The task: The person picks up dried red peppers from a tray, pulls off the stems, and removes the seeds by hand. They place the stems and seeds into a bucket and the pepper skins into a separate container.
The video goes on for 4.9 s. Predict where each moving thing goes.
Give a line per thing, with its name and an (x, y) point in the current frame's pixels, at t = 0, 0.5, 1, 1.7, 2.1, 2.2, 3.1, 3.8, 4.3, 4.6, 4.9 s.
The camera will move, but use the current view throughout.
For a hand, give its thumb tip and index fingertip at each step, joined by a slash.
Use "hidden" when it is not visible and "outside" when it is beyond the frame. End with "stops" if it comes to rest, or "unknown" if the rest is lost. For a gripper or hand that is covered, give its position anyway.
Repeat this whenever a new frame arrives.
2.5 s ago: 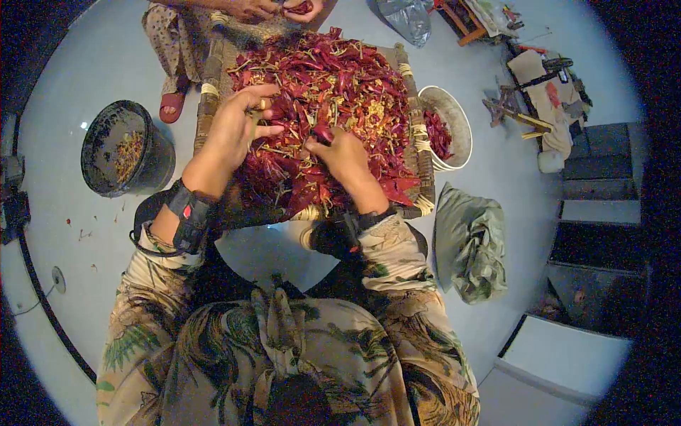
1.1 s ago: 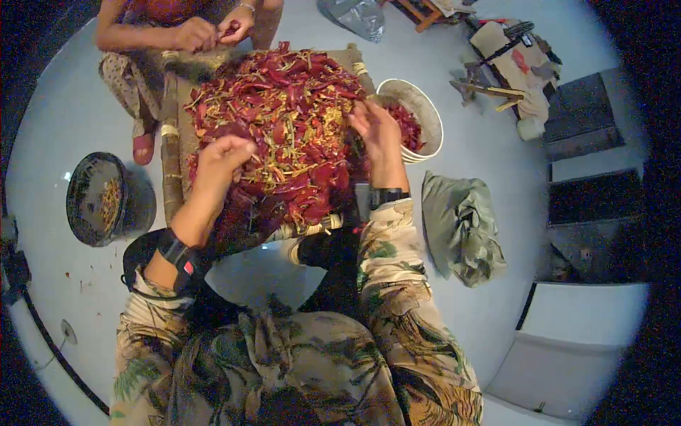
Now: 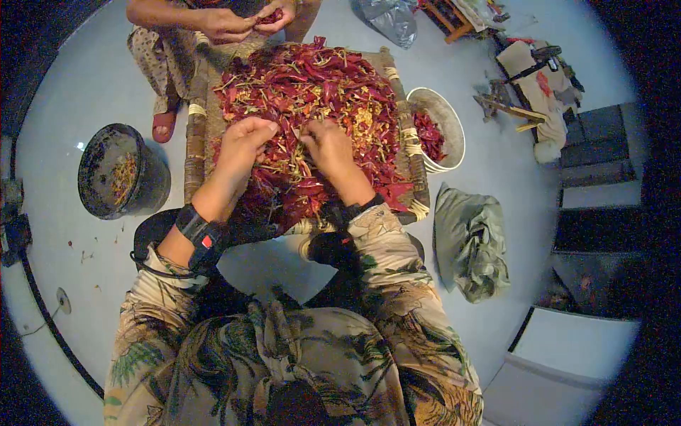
large dried red pepper: hidden hidden (313, 117) (314, 119) (298, 130) (296, 132) (301, 136) (299, 139) (300, 144) (309, 137) (295, 133)
pepper stem with seed core: hidden hidden hidden hidden hidden hidden hidden hidden (276, 140) (238, 109) (259, 134)
left hand: (275, 126)/(276, 131) (266, 119)/(269, 122) (279, 127)/(280, 130) (267, 112)/(268, 116) (282, 126)/(282, 126) (284, 128)/(285, 128) (286, 137)/(280, 134) (279, 127)/(275, 135) (268, 126)/(270, 137) (223, 101)/(233, 105) (260, 115)/(264, 113)
right hand: (303, 138)/(310, 131) (283, 147)/(302, 137) (326, 119)/(328, 124) (321, 130)/(322, 130) (315, 132)/(310, 120) (310, 134)/(309, 120) (293, 150)/(306, 123) (292, 149)/(294, 133) (294, 152)/(291, 133) (303, 146)/(303, 134) (302, 146)/(306, 132)

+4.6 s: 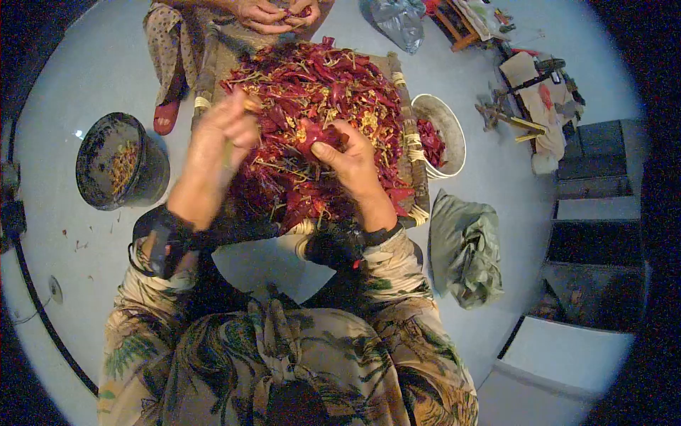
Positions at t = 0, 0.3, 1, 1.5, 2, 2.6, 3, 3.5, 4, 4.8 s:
large dried red pepper: (320, 138) (307, 133) (318, 140) (331, 130) (449, 139) hidden hidden hidden hidden hidden
pepper stem with seed core: (251, 105) (272, 132) hidden hidden hidden hidden hidden hidden hidden hidden
dark red dried pepper: hidden hidden hidden hidden hidden (343, 91) (341, 119) (335, 138) (320, 141) (328, 147)
left hand: (236, 95)/(247, 101) (275, 113)/(278, 111) (170, 82)/(177, 87) (100, 157)/(94, 156) (199, 120)/(201, 110) (290, 136)/(289, 133) (298, 147)/(296, 139) (319, 155)/(313, 140) (303, 146)/(298, 144) (287, 127)/(286, 135)
right hand: (314, 147)/(314, 134) (313, 147)/(318, 133) (320, 146)/(321, 132) (326, 127)/(331, 120) (453, 134)/(446, 125) (335, 96)/(353, 91) (338, 123)/(345, 122) (353, 135)/(348, 132) (335, 143)/(349, 133) (324, 156)/(325, 144)

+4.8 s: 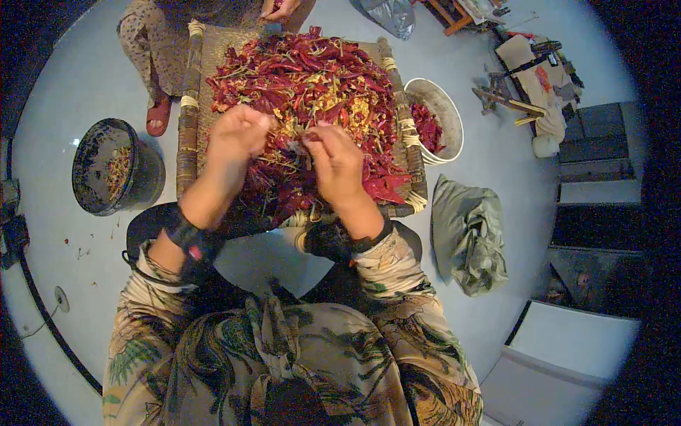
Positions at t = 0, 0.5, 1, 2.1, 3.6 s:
thin dried red pepper: hidden hidden hidden (294, 135) (371, 127)
left hand: (267, 119)/(267, 127) (251, 107)/(256, 103) (248, 106)/(251, 104) (279, 130)/(272, 128) (258, 117)/(261, 117)
right hand: (308, 145)/(309, 133) (318, 141)/(313, 126) (290, 138)/(294, 125) (282, 142)/(286, 131) (377, 101)/(369, 102)

